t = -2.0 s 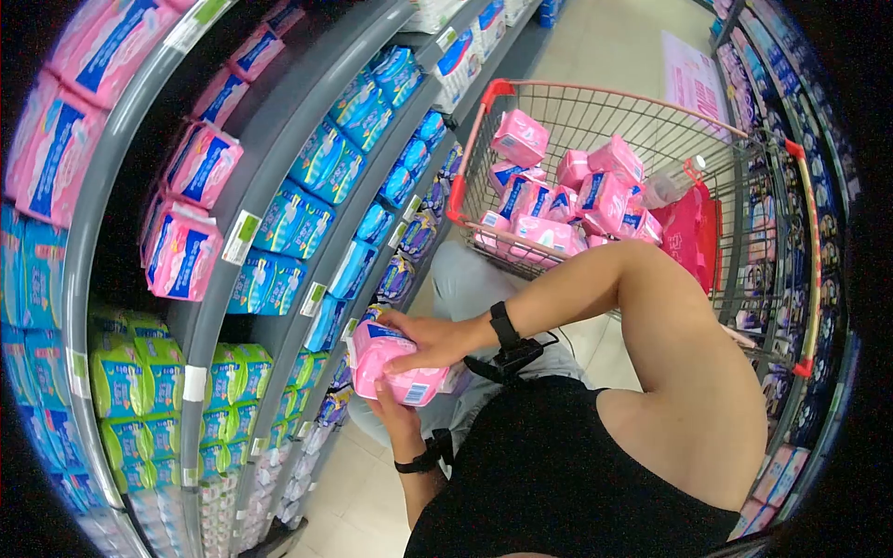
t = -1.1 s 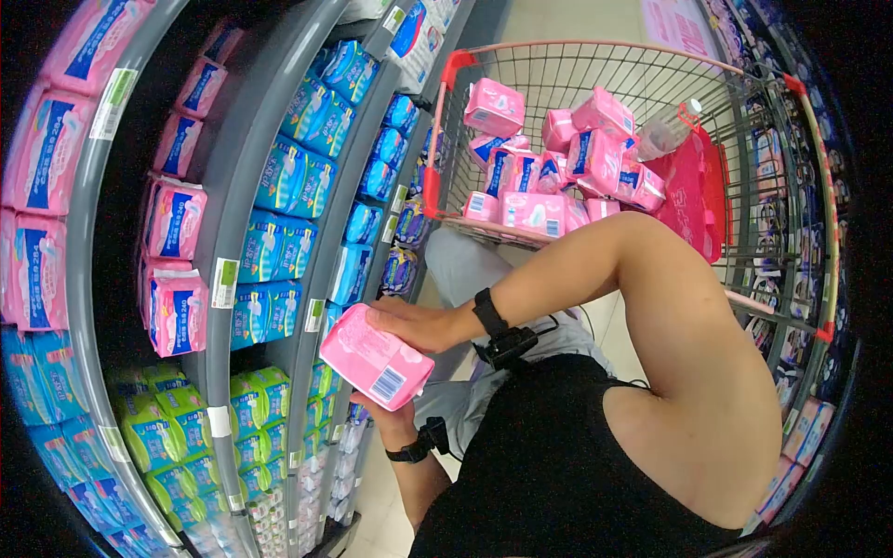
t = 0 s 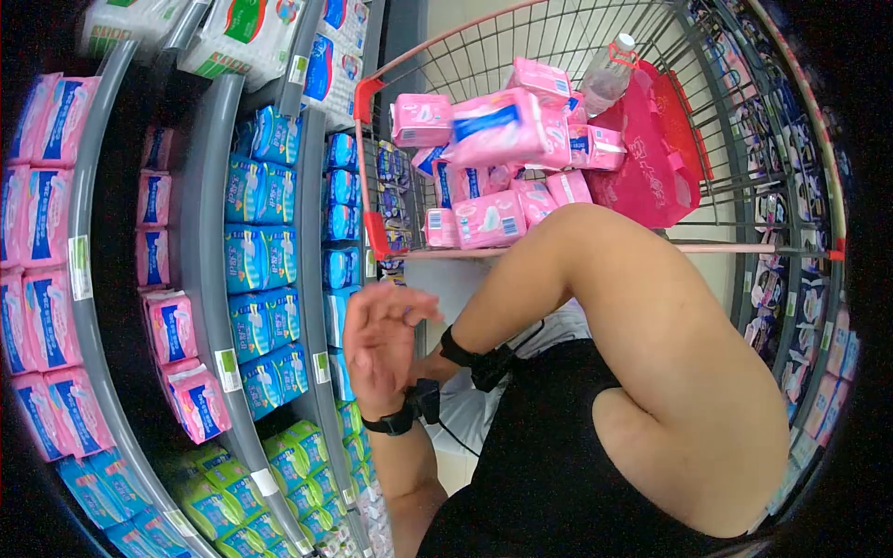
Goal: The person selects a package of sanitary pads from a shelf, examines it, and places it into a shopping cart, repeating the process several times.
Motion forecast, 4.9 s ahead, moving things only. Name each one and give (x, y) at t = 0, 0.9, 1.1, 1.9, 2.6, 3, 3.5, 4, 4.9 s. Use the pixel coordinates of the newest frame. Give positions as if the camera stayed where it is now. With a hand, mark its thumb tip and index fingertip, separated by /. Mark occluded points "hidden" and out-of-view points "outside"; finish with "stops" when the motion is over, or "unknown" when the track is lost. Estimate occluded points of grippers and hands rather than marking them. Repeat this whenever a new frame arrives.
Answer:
pink sanitary pad package: (502, 130) (468, 117) stops
pink sanitary pad package: (170, 328) (171, 326) (171, 315) (259, 356) (381, 372) (381, 393) (398, 400) (408, 396) (424, 403)
left hand: (362, 353)/(376, 276) (155, 344)/(130, 337) (182, 335)/(143, 324) (262, 404)/(201, 409) (405, 432)/(364, 412) (401, 424)/(347, 430) (425, 420)/(354, 424) (435, 416)/(355, 430) (404, 466)/(382, 420)
right hand: (395, 413)/(385, 405) (429, 423)/(427, 411) (439, 424)/(436, 410) (428, 419)/(426, 406) (347, 378)/(344, 385) (371, 401)/(338, 376) (424, 434)/(339, 399) (442, 436)/(345, 405) (436, 433)/(371, 437)

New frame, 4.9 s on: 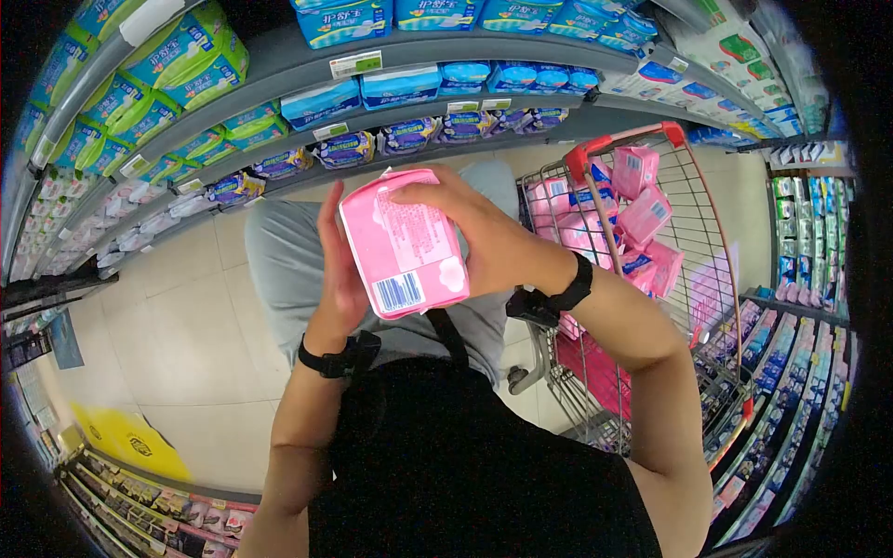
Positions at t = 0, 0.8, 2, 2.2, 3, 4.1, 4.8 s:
pink sanitary pad package: (405, 244) (415, 259) (414, 236) (411, 239) (411, 237) (411, 234) (395, 235)
left hand: (361, 284)/(360, 190) (357, 243)/(416, 217) (416, 243)/(368, 196) (391, 240)/(379, 206) (414, 247)/(396, 211) (366, 237)/(381, 218) (359, 239)/(370, 218)
right hand: (425, 300)/(397, 198) (420, 258)/(402, 178) (419, 216)/(425, 166) (418, 215)/(422, 169) (419, 210)/(424, 168) (428, 185)/(408, 198) (431, 182)/(412, 177)

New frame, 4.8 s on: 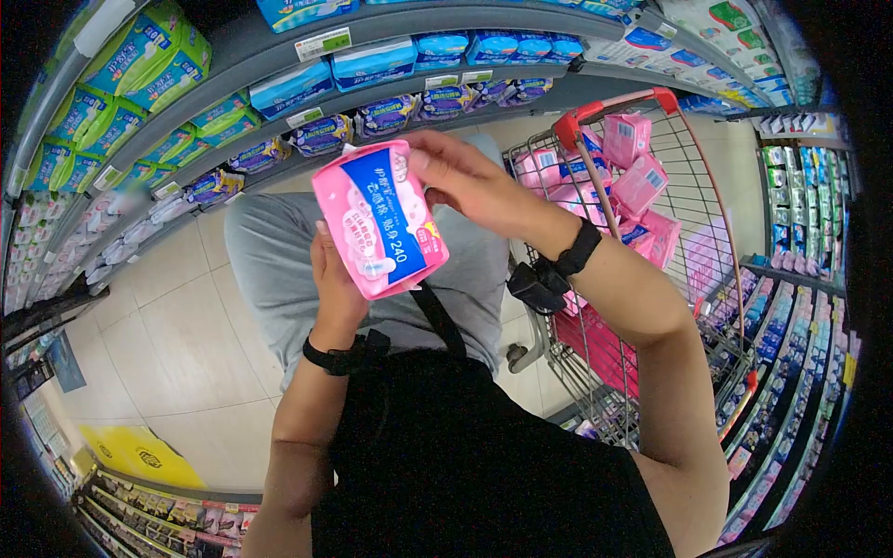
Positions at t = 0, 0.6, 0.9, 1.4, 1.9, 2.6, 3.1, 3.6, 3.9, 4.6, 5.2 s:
pink sanitary pad package: (380, 219) (373, 221) (357, 250) (358, 247) (387, 111) (661, 261) stops
left hand: (335, 229)/(346, 205) (307, 229)/(341, 197) (316, 231)/(366, 205) (299, 255)/(341, 216) (395, 124)/(415, 88) outside unknown
right hand: (406, 160)/(386, 157) (400, 179)/(399, 162) (392, 211)/(380, 179) (392, 204)/(381, 196) (423, 272)/(427, 254) (437, 276)/(435, 247) (435, 267)/(435, 236) (438, 260)/(436, 225) (434, 256)/(429, 219) (439, 258)/(435, 217) (432, 184)/(379, 187)

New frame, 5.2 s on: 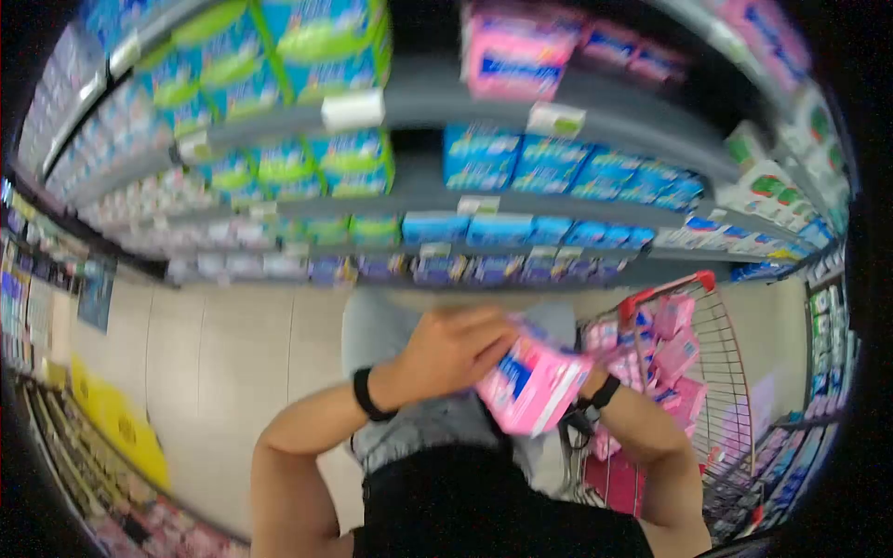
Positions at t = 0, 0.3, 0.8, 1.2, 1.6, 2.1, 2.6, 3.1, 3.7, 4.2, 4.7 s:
pink sanitary pad package: (530, 379) (494, 368) (499, 358) (495, 357) (499, 358) (525, 351) (526, 328) (523, 320) (518, 340) (520, 354) (503, 336)
left hand: (505, 341)/(507, 334) (481, 342)/(482, 333) (379, 450)/(381, 432) (276, 467)/(271, 469) (306, 440)/(306, 423) (440, 341)/(434, 302) (505, 342)/(487, 303) (495, 357)/(498, 313) (514, 399)/(471, 325) (529, 404)/(481, 319) (519, 385)/(460, 304)
right hand: (540, 331)/(501, 325) (533, 378)/(507, 297) (548, 354)/(509, 304) (547, 348)/(505, 308) (549, 353)/(506, 311) (559, 355)/(520, 292) (524, 374)/(560, 278) (540, 352)/(530, 295) (541, 360)/(535, 297) (533, 344)/(519, 303) (522, 400)/(529, 295)

